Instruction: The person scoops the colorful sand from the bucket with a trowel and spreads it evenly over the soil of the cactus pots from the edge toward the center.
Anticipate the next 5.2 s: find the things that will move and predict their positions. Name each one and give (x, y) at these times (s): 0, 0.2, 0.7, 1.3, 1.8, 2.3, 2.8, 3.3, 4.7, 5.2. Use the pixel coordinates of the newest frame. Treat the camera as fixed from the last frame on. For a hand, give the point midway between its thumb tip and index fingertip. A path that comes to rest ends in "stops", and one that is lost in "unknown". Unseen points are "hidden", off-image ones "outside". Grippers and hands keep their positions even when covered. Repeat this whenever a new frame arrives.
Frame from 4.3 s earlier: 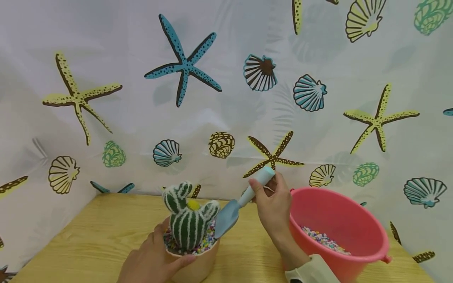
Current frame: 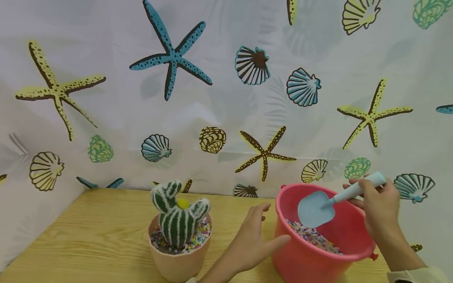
light blue plastic trowel: (334, 200) (335, 203) (333, 209) (319, 207) (310, 209) (324, 211) (314, 213) (319, 210) (316, 216) (318, 219)
left hand: (263, 209) (268, 203) (277, 203) (276, 203) stops
right hand: (336, 172) (331, 175) (317, 180) (305, 182) (303, 176) (308, 181) (307, 179) (318, 181) (313, 188) (313, 189)

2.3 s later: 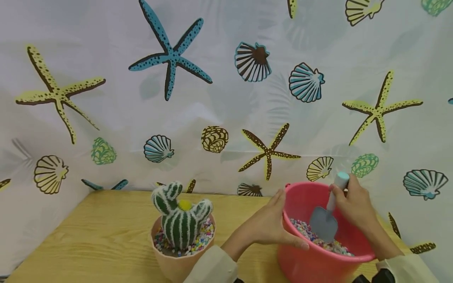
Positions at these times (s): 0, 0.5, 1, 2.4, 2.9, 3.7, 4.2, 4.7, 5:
light blue plastic trowel: (330, 210) (320, 212) (325, 209) (322, 215) (324, 218) (332, 205) (331, 203) (329, 204) (325, 207)
left hand: (278, 205) (278, 205) (278, 205) (277, 206) (277, 205) (278, 205) (273, 207) (262, 219) (250, 225)
right hand: (313, 179) (312, 178) (323, 179) (319, 187) (318, 187) (332, 181) (335, 182) stops

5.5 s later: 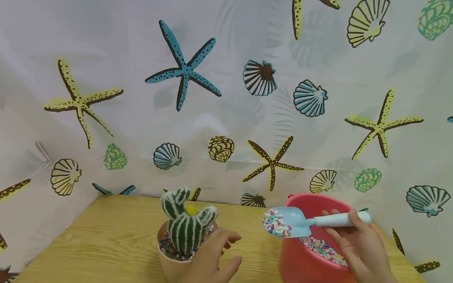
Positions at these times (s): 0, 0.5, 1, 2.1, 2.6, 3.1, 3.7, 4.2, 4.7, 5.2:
light blue plastic trowel: (314, 222) (300, 227) (274, 230) (238, 246) (242, 247) (246, 245) (246, 243) (239, 232) (228, 226) (234, 217)
peach pot with knitted cactus: (188, 241) (188, 241) (188, 241) (187, 243) (185, 247) (185, 248) (186, 249) (185, 252) stops
left hand: (231, 235) (192, 234) (162, 224) (166, 225) (166, 237) (166, 234) (167, 236) (163, 244) (161, 244) (162, 239)
right hand: (327, 199) (315, 203) (290, 206) (258, 218) (267, 220) (268, 222) (265, 221) (248, 203) (225, 194) (228, 189)

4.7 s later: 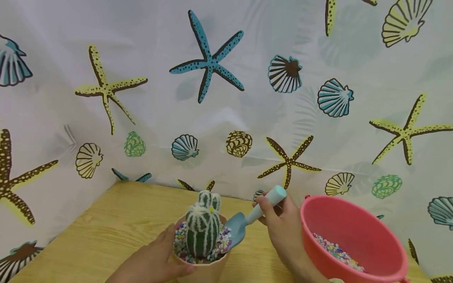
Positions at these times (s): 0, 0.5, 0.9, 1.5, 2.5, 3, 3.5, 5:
light blue plastic trowel: (247, 221) (254, 213) (245, 217) (241, 212) (284, 209) (327, 207) (371, 209) (356, 229)
right hand: (245, 190) (249, 185) (240, 189) (238, 187) (285, 182) (334, 181) (379, 184) (330, 199)

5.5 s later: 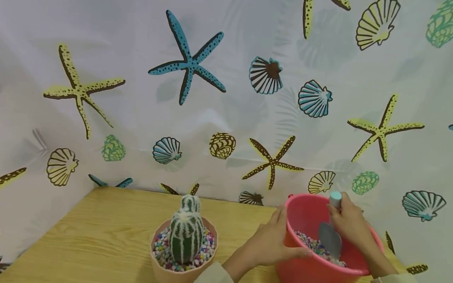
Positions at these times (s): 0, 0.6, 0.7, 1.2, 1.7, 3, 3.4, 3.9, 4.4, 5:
light blue plastic trowel: (333, 224) (323, 224) (322, 224) (322, 225) (328, 224) (342, 220) (342, 218) (340, 215) (341, 217) (342, 219)
left hand: (279, 216) (280, 216) (280, 216) (281, 214) (281, 214) (280, 214) (280, 213) (275, 212) (264, 224) (254, 235)
right hand: (310, 197) (314, 192) (316, 193) (319, 194) (329, 196) (347, 197) (347, 195) (349, 194) (354, 199) (358, 203)

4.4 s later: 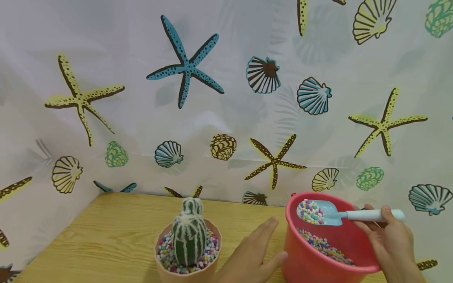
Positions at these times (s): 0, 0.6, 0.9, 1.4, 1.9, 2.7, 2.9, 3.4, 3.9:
light blue plastic trowel: (345, 215) (346, 217) (341, 220) (329, 223) (317, 225) (299, 231) (295, 231) (278, 236) (262, 243)
left hand: (267, 224) (257, 236) (244, 240) (233, 245) (208, 250) (168, 234) (162, 225) (162, 219) (165, 224)
right hand: (358, 196) (362, 200) (357, 202) (344, 202) (335, 203) (318, 206) (312, 205) (297, 209) (282, 215)

